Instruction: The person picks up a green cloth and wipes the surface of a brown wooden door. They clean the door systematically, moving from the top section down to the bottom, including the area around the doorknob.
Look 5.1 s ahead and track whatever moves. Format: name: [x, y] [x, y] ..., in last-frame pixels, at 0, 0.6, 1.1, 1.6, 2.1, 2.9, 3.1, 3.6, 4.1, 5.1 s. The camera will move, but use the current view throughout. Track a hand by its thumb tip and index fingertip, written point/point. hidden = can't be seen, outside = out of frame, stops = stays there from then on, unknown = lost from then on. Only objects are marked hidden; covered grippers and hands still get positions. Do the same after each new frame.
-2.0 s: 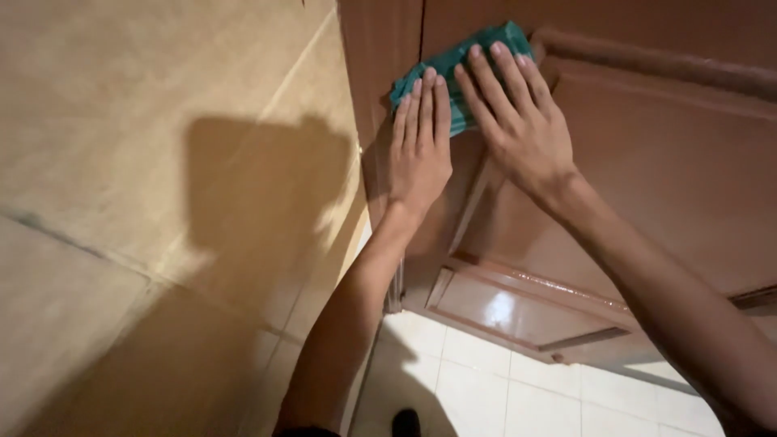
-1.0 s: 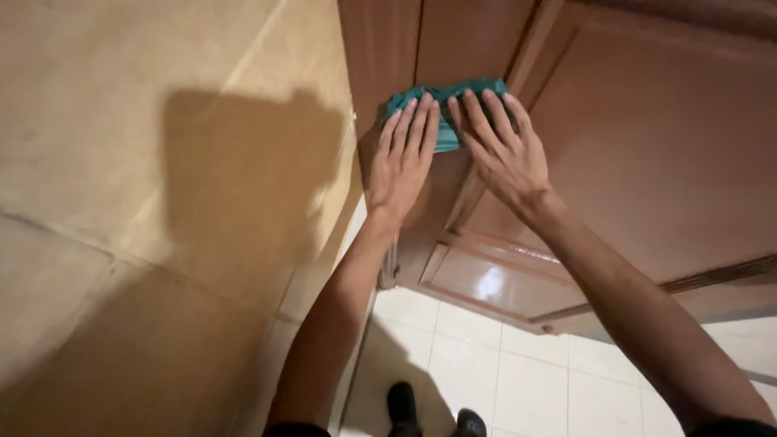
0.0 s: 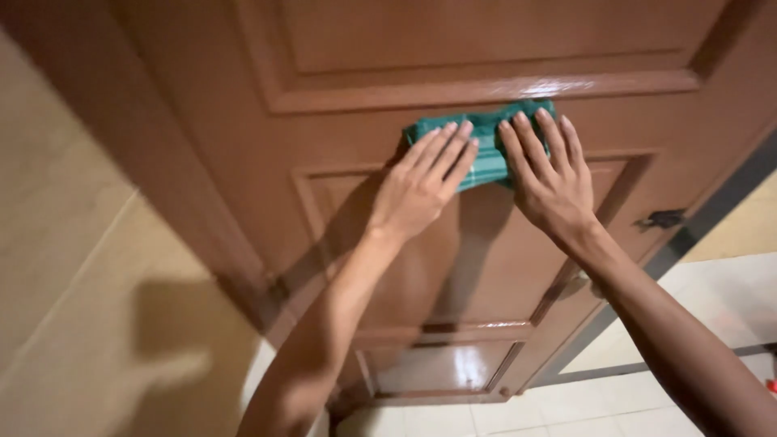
green plaid cloth: [483, 146] [616, 128] [623, 167] [596, 188] [609, 168] [529, 183] [492, 176] [435, 173] [368, 175] [477, 176]
left hand: [449, 173]/[471, 137] [573, 156]/[605, 115] [595, 196]/[612, 160] [564, 213]/[584, 185] [576, 195]/[595, 160] [496, 205]/[513, 177] [460, 194]/[477, 165] [404, 194]/[415, 157] [342, 199]/[348, 161] [476, 214]/[463, 162]
right hand: [522, 158]/[505, 125] [656, 139]/[643, 104] [666, 187]/[646, 150] [639, 204]/[617, 172] [657, 185]/[635, 146] [567, 204]/[552, 175] [524, 201]/[509, 171] [468, 199]/[450, 159] [401, 198]/[377, 158] [509, 203]/[494, 159]

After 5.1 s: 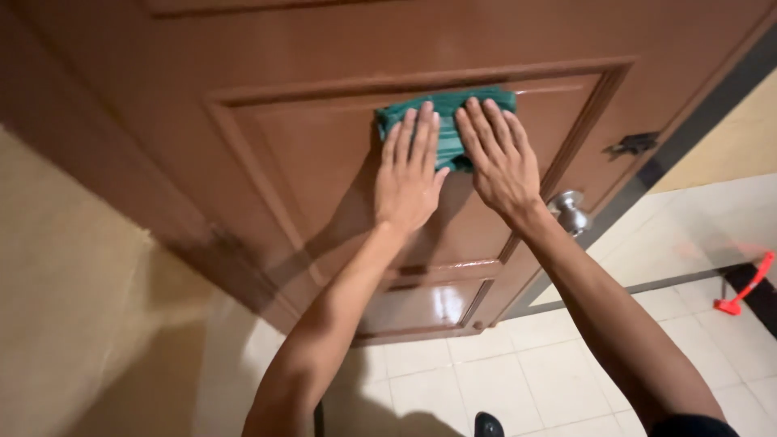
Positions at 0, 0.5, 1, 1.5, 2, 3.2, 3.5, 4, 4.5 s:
green plaid cloth: [447, 129] [511, 139] [402, 147] [322, 161] [384, 175] [436, 184] [386, 179] [344, 170] [333, 140]
left hand: [447, 169]/[431, 113] [471, 165]/[521, 128] [368, 181]/[404, 137] [314, 196]/[316, 152] [372, 206]/[379, 171] [407, 199]/[437, 176] [352, 195]/[387, 172] [318, 205]/[336, 162] [310, 168]/[324, 121]
right hand: [481, 155]/[464, 109] [508, 172]/[530, 126] [412, 177]/[417, 136] [354, 184]/[322, 147] [415, 189]/[389, 160] [454, 206]/[449, 173] [413, 201]/[398, 168] [375, 183]/[342, 154] [371, 153]/[336, 116]

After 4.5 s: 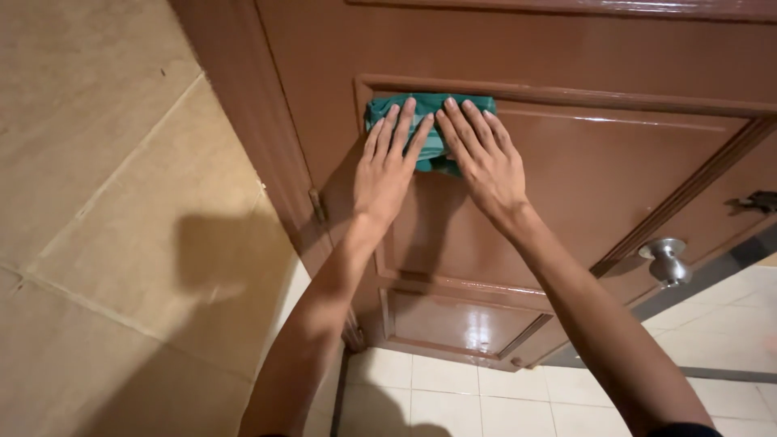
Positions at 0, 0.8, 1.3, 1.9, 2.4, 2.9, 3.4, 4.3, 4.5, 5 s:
green plaid cloth: [431, 131] [531, 146] [514, 147] [407, 152] [391, 168] [474, 167] [544, 200] [412, 184] [386, 184] [385, 203]
left hand: [401, 154]/[427, 113] [499, 169]/[534, 132] [477, 171]/[516, 138] [363, 181]/[401, 142] [362, 198]/[387, 160] [429, 192]/[471, 157] [512, 213]/[546, 187] [373, 197]/[412, 176] [357, 206]/[383, 179] [368, 225]/[383, 200]
right hand: [464, 149]/[443, 109] [561, 168]/[550, 127] [548, 178]/[532, 133] [439, 176]/[417, 137] [425, 186]/[400, 152] [512, 189]/[489, 151] [553, 232]/[563, 191] [424, 209]/[424, 175] [404, 209]/[390, 174] [416, 220]/[390, 195]

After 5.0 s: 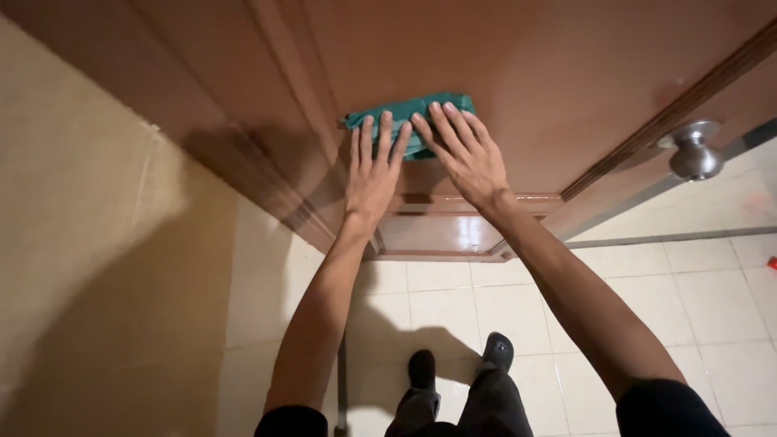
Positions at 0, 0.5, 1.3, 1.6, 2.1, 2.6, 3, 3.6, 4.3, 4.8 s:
green plaid cloth: [409, 126] [517, 127] [547, 73] [460, 104] [462, 131] [509, 151] [479, 200] [429, 217] [373, 199] [381, 133]
left hand: [388, 155]/[406, 123] [474, 151]/[517, 123] [482, 109]/[549, 70] [407, 134]/[459, 98] [427, 161]/[459, 133] [471, 179]/[506, 150] [446, 214]/[475, 200] [398, 233]/[427, 219] [356, 218]/[374, 198] [351, 151]/[369, 125]
right hand: [449, 142]/[418, 116] [549, 149]/[534, 116] [587, 110]/[570, 53] [501, 130]/[477, 91] [510, 149]/[482, 120] [541, 172]/[522, 144] [506, 220]/[491, 195] [463, 232]/[440, 214] [411, 218]/[383, 196] [430, 153]/[392, 122]

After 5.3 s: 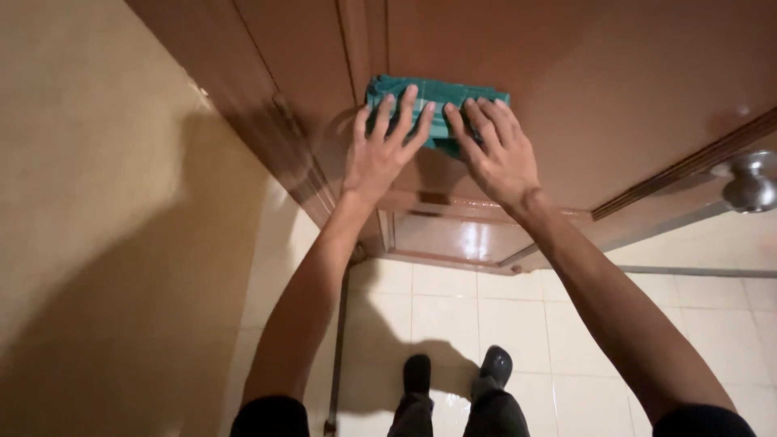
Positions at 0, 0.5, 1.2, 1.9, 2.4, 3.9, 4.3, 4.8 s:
green plaid cloth: [437, 113] [445, 181] [514, 177] [641, 120] [581, 188] [620, 41] [563, 38] [497, 12]
left hand: [406, 129]/[428, 104] [419, 196]/[439, 172] [471, 187]/[502, 165] [587, 130]/[635, 106] [535, 194]/[567, 181] [552, 60]/[587, 14] [494, 63]/[522, 14] [431, 44]/outside
right hand: [470, 138]/[450, 106] [482, 207]/[458, 176] [537, 205]/[532, 172] [667, 143]/[669, 106] [597, 205]/[597, 181] [659, 78]/[658, 26] [605, 73]/[598, 13] [552, 61]/[523, 14]

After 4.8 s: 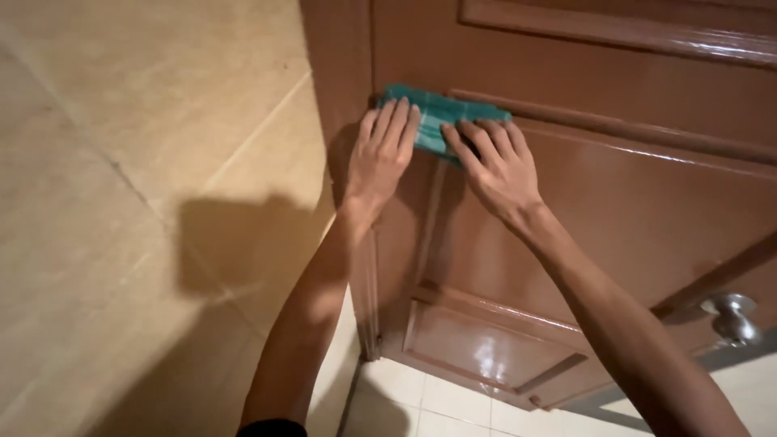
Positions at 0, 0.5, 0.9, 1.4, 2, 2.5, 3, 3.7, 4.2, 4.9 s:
green plaid cloth: [441, 124] [436, 150] [443, 177] [447, 200] [435, 227] [433, 245] [438, 238] [455, 149] [537, 88] outside
left hand: [406, 137]/[412, 107] [403, 166]/[405, 136] [413, 191]/[416, 167] [421, 210]/[423, 189] [412, 239]/[415, 221] [416, 249]/[412, 240] [411, 257]/[415, 232] [417, 186]/[429, 152] [476, 120]/[507, 79] [731, 153]/[775, 120]
right hand: [473, 154]/[449, 125] [458, 175]/[437, 145] [466, 201]/[446, 174] [471, 220]/[450, 198] [461, 253]/[438, 230] [453, 270]/[436, 242] [463, 268]/[440, 237] [495, 169]/[464, 133] [594, 109]/[572, 64] outside

